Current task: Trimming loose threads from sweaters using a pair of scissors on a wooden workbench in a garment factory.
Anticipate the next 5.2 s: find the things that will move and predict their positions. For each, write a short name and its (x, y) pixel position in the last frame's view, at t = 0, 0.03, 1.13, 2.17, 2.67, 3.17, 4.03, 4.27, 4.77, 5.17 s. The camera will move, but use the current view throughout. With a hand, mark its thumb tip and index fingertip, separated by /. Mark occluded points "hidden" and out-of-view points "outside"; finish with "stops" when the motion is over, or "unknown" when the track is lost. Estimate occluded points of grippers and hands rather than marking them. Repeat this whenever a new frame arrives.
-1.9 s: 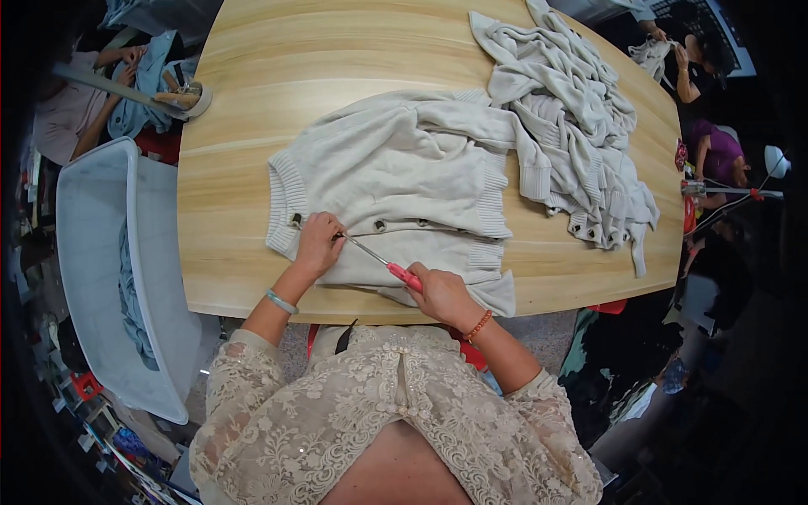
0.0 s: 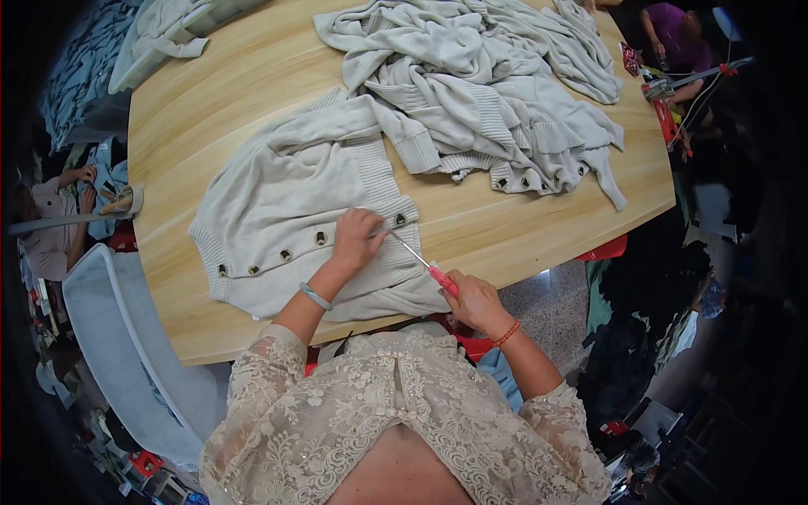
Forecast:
red air blow gun with metal nozzle: (442, 280) (447, 280) (446, 98) (543, 218) (495, 197) (343, 227) (504, 296) (577, 292) (717, 301) (740, 329)
light grey buttoned cardigan: (448, 116) (448, 116) (449, 122) (446, 96) (383, 206) (411, 208) (476, 232) (483, 238) (622, 189) (646, 224)
left hand: (380, 232)/(379, 222) (387, 232)/(386, 220) (380, 243)/(381, 236) (245, 137)/(265, 39) (338, 290)/(343, 274) (453, 336)/(427, 335) (469, 323)/(481, 303) (461, 283)/(465, 271) outside outside
right hand: (442, 296)/(448, 289) (446, 294)/(453, 286) (441, 119)/(452, 116) (517, 233)/(518, 214) (466, 214)/(472, 199) (359, 257)/(371, 230) (487, 324)/(487, 301) (554, 298)/(553, 291) (694, 279)/(690, 272) (719, 312)/(721, 300)

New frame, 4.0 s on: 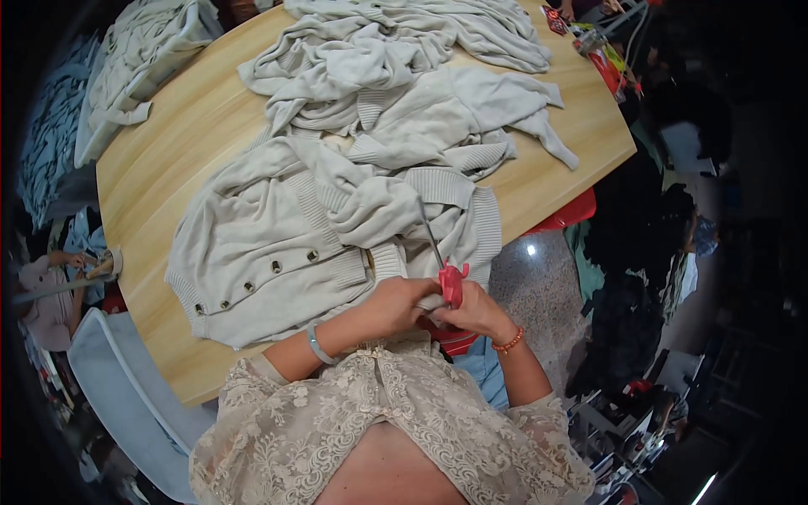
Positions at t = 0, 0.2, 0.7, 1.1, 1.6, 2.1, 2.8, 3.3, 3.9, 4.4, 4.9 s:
red air blow gun with metal nozzle: (451, 283) (524, 263) (685, 235) (723, 259) (689, 257) (729, 284) (704, 229) (706, 244) (299, 310) (297, 298) (423, 273)
light grey buttoned cardigan: (410, 227) (414, 231) (504, 139) (528, 163) (485, 219) (491, 242) (410, 129) (454, 82) (244, 241) (266, 228) (251, 288)
left hand: (425, 316)/(433, 295) (406, 279)/(410, 267) outside outside (404, 195)/(418, 164) (303, 153)/(299, 138) outside unknown
right hand: (438, 313)/(435, 291) (499, 275)/(498, 267) (648, 218)/(643, 212) (692, 246)/(692, 233) (628, 256)/(631, 245) (695, 272)/(694, 258) (674, 225)/(669, 207) (661, 238)/(667, 222) (304, 334)/(307, 321) (306, 328)/(307, 312) (417, 303)/(399, 292)

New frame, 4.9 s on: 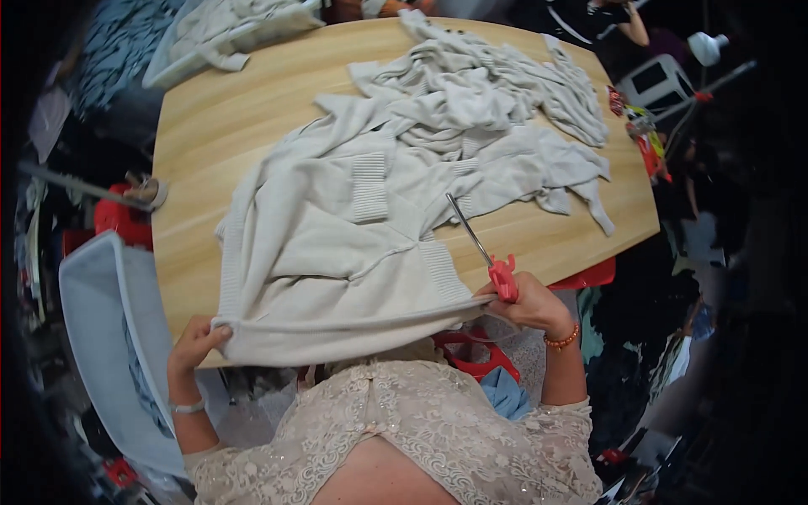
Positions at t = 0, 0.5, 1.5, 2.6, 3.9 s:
red air blow gun with metal nozzle: (502, 280) (487, 248) (416, 290) (437, 287) (395, 260)
light grey buttoned cardigan: (341, 259) (340, 246) (345, 242) (330, 249) (326, 231)
left hand: (227, 329)/(230, 337) (325, 293)/(318, 274) (433, 288)/(439, 263) (344, 298)/(327, 273) (252, 190)/(242, 189)
right hand: (492, 305)/(478, 293) (504, 256)/(508, 253) (425, 301)/(429, 289) (443, 294)/(439, 282) (386, 267)/(402, 270)

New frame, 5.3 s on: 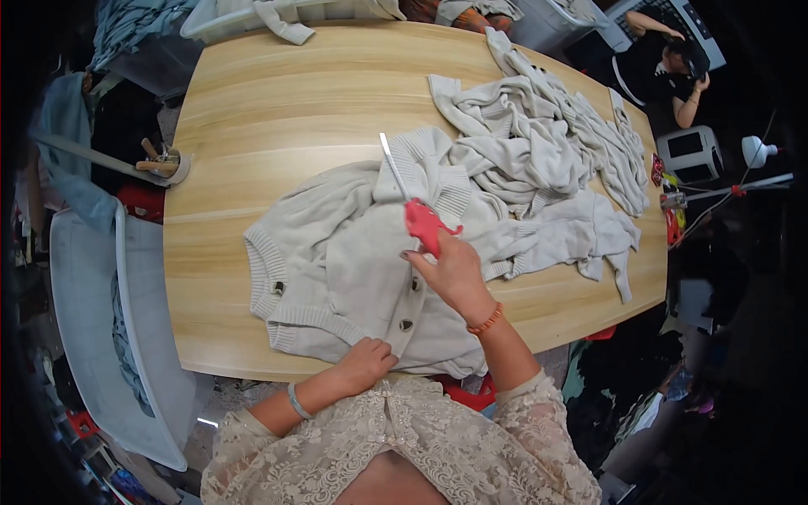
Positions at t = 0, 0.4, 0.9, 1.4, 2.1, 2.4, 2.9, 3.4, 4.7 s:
red air blow gun with metal nozzle: (425, 225) (450, 165) (504, 163) (496, 338) (373, 345) (414, 355) (438, 365) (454, 369) (505, 365)
light grey buttoned cardigan: (385, 271) (386, 273) (405, 271) (382, 276) (379, 276) (360, 278) (381, 273) (391, 275) (408, 268)
left hand: (384, 368)/(396, 360) (353, 365)/(365, 350) (276, 304)/(275, 288) (306, 333)/(305, 311) (302, 328)/(300, 316) (344, 325)/(339, 309) (380, 332)/(378, 318) (407, 337)/(412, 319) (463, 318)/(470, 306)
right hand: (409, 256)/(429, 244) (436, 191)/(454, 186) (490, 178)/(495, 189) (505, 340)/(513, 329) (379, 357)/(385, 346) (420, 365)/(422, 354) (441, 373)/(445, 364) (455, 378)/(459, 368) (504, 375)/(510, 371)

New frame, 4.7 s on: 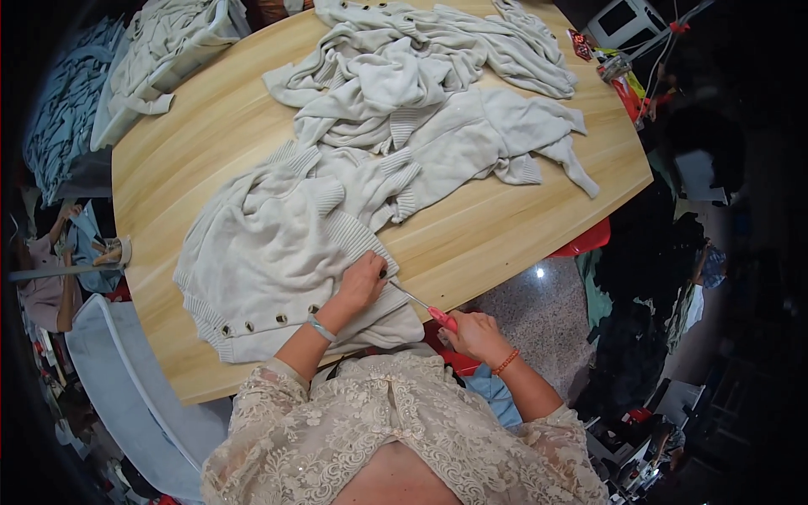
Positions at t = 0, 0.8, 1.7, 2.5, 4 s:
red air blow gun with metal nozzle: (442, 318) (466, 185) (622, 277) (700, 165) (378, 305)
light grey buttoned cardigan: (492, 139) (489, 138) (518, 254) (446, 122) (290, 260)
left hand: (384, 281)/(383, 267) (359, 269)/(350, 245) (461, 254)/(458, 250) (313, 68)/(292, 53) (218, 291)/(202, 273)
right hand: (442, 330)/(453, 324) (463, 206)/(473, 199) (593, 288)/(592, 282) (671, 174)/(667, 168) (375, 321)/(383, 310)

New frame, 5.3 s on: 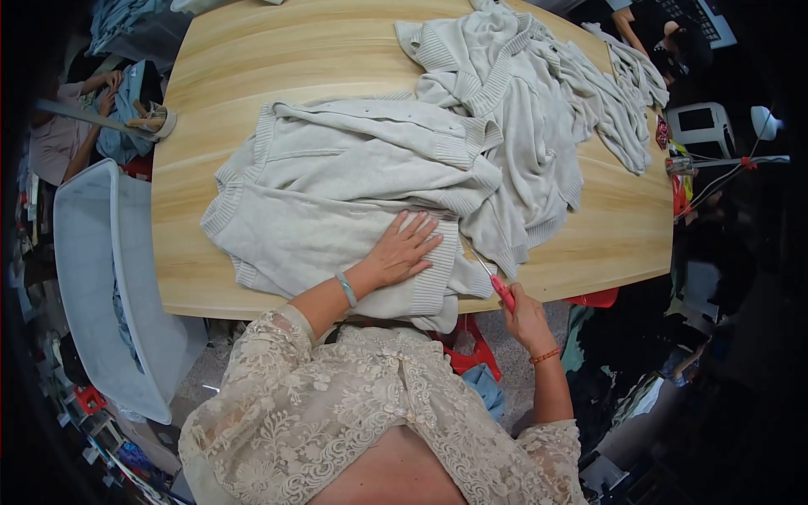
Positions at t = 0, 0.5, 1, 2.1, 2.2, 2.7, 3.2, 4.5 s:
red air blow gun with metal nozzle: (502, 293) (373, 252) (488, 292) (385, 174) (475, 134) (480, 126) (513, 230) (368, 274)
light grey buttoned cardigan: (360, 202) (357, 198) (349, 204) (357, 204) (345, 190) (350, 197) (347, 200) (347, 215)
left hand: (431, 264)/(440, 236) (429, 263)/(445, 237) (433, 266)/(440, 235) (242, 173)/(239, 162) (259, 138)/(256, 127) (272, 129)/(274, 114) (237, 186)/(238, 179) (291, 239)/(286, 222)
right hand: (503, 300)/(509, 291) (397, 259)/(400, 239) (488, 306)/(497, 296) (372, 194)/(389, 202) (454, 145)/(462, 161) (462, 142)/(473, 154) (500, 249)/(500, 238) (371, 285)/(373, 271)

